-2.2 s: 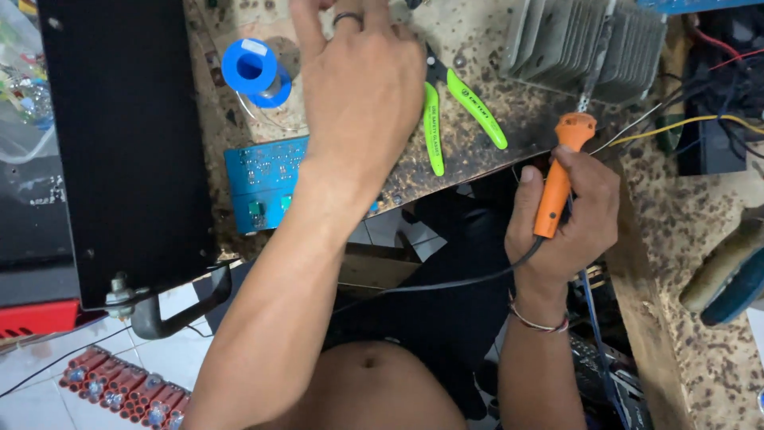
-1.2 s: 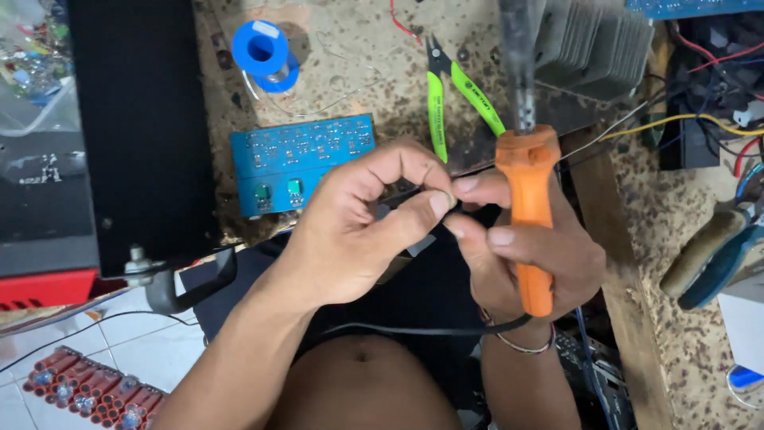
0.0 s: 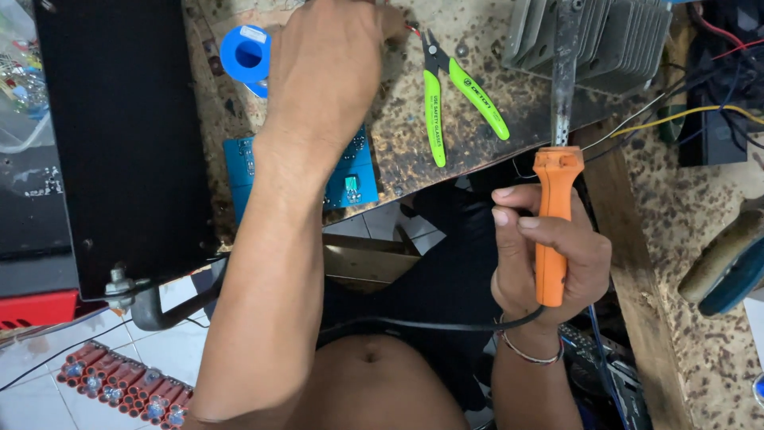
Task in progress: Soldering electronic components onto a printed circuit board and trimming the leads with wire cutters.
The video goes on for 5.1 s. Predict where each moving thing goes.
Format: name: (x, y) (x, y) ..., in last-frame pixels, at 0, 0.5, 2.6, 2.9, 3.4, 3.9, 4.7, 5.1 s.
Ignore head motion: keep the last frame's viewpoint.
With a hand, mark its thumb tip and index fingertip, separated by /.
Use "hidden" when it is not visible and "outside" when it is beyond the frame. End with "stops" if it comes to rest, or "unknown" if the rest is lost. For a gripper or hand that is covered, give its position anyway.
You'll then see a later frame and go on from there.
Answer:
orange-handled soldering iron: (557, 167) (550, 169) (516, 252) (514, 313) (474, 315) (469, 314) (475, 315) (476, 316)
blue circuit board with four green components: (334, 173) (334, 173) (300, 164) stops
left hand: (366, 36)/(394, 34) (380, 38)/(387, 62) (320, 203)/(325, 206) (337, 200)/(346, 197) (346, 191)/(347, 191) (344, 189)/(350, 193) stops
right hand: (506, 214)/(530, 225) (502, 216)/(522, 226) (580, 287)/(506, 241) (537, 360)/(527, 345) (511, 349)/(513, 330) (499, 347)/(506, 329) (505, 352)/(511, 332) (508, 355)/(514, 334)

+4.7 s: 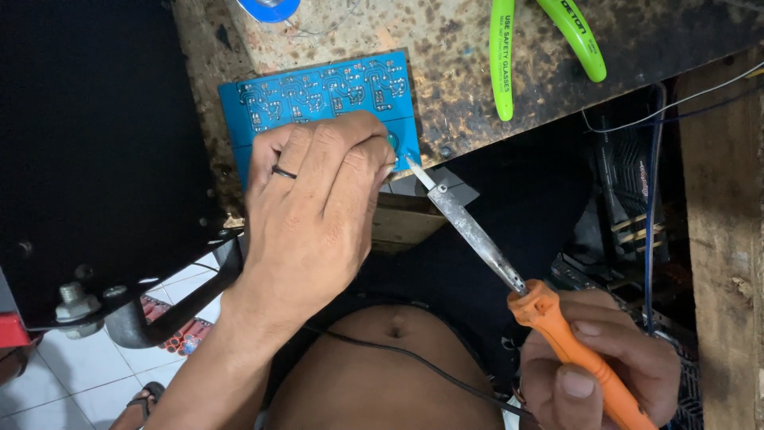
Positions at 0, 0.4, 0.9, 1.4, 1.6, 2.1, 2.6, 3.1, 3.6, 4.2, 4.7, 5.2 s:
orange-handled soldering iron: (537, 308) (537, 309) (543, 303) (542, 303) (542, 301) (544, 301) (544, 300) (550, 302) (549, 299) (561, 301) (606, 309) (612, 311)
blue circuit board with four green components: (319, 113) (319, 114) (318, 112) (317, 112) (317, 112) (318, 112) (320, 109) (320, 110) (321, 113) (305, 122) stops
left hand: (376, 149)/(388, 153) (376, 146)/(388, 152) (374, 148)/(388, 155) (373, 140)/(391, 152) (373, 139)/(390, 152) (376, 152)/(392, 144) (391, 139)/(387, 141) (374, 137)/(383, 138) (385, 164)/(400, 155) (340, 121)/(359, 103) outside outside
right hand: (580, 361)/(583, 331) (582, 363)/(585, 332) (584, 356)/(593, 328) (585, 352)/(593, 323) (585, 350)/(593, 323) (588, 356)/(596, 325) (589, 353)/(598, 321) (595, 357)/(600, 323) (591, 353)/(599, 315) (607, 362)/(607, 320) (654, 379)/(646, 331) (663, 382)/(660, 324)

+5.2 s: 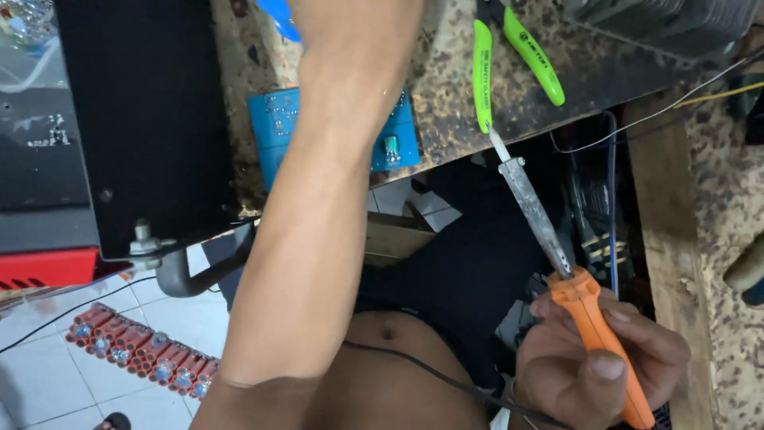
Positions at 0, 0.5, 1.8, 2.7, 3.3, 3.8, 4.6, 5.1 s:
orange-handled soldering iron: (577, 293) (580, 298) (555, 297) (527, 284) stops
strand of silver solder wire: hidden (405, 136) (368, 186) (361, 182) stops
left hand: (381, 9)/outside (367, 139)/(374, 124) (368, 198)/(359, 205) (360, 195)/(354, 197) (362, 191)/(356, 194) (364, 189)/(359, 190) (364, 183)/(360, 191) (366, 177)/(362, 189)
right hand: (617, 344)/(616, 305) (620, 356)/(619, 318) (572, 294)/(576, 346) (551, 309)/(560, 289) stops

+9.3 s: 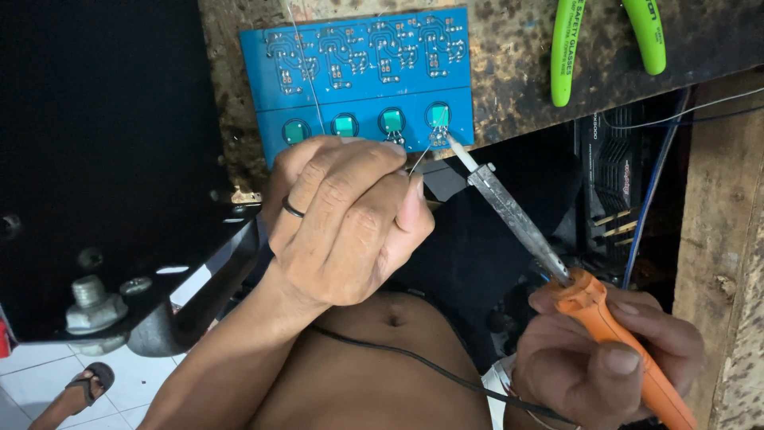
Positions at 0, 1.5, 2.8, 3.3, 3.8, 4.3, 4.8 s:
orange-handled soldering iron: (581, 296) outside stops
blue circuit board with four green components: (357, 87) (357, 87) (576, 248) (385, 181) (337, 204) hidden (249, 368)
green-handled wire cutters: (604, 41) (604, 41) (604, 41) (604, 41) (666, 88) (456, 322) (453, 333)
strand of silver solder wire: (413, 170) (369, 219) hidden hidden hidden hidden hidden
left hand: (419, 175)/(404, 186) (413, 295)/(410, 286) unknown
right hand: (620, 340)/(620, 306) (486, 188)/(570, 57) (566, 322)/(644, 271) (604, 118)/(659, 83) (654, 117)/(631, 116) (425, 319)/(425, 297) (418, 328)/(422, 315)

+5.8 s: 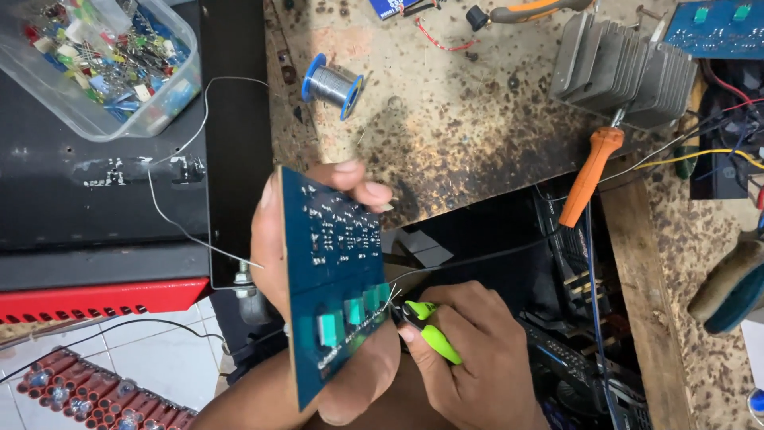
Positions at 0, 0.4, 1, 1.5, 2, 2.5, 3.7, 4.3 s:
blue circuit board with four green components: (335, 275) (336, 281) (333, 291) (333, 282) (327, 296) (345, 320) (349, 333) (340, 326)
left hand: outside/(292, 200) (341, 374)/(283, 199) (264, 222)/(342, 195) (353, 420)/(266, 200) (260, 252)/(303, 203) (292, 291)/(344, 218) (356, 312)/(339, 236) (381, 366)/(312, 272)
right hand: (404, 325)/(417, 325) (403, 328)/(414, 325) (403, 329)/(407, 330) (407, 326)/(421, 345) (402, 334)/(404, 336) (407, 338)/(405, 330) (410, 340)/(417, 337) (408, 337)/(421, 339)

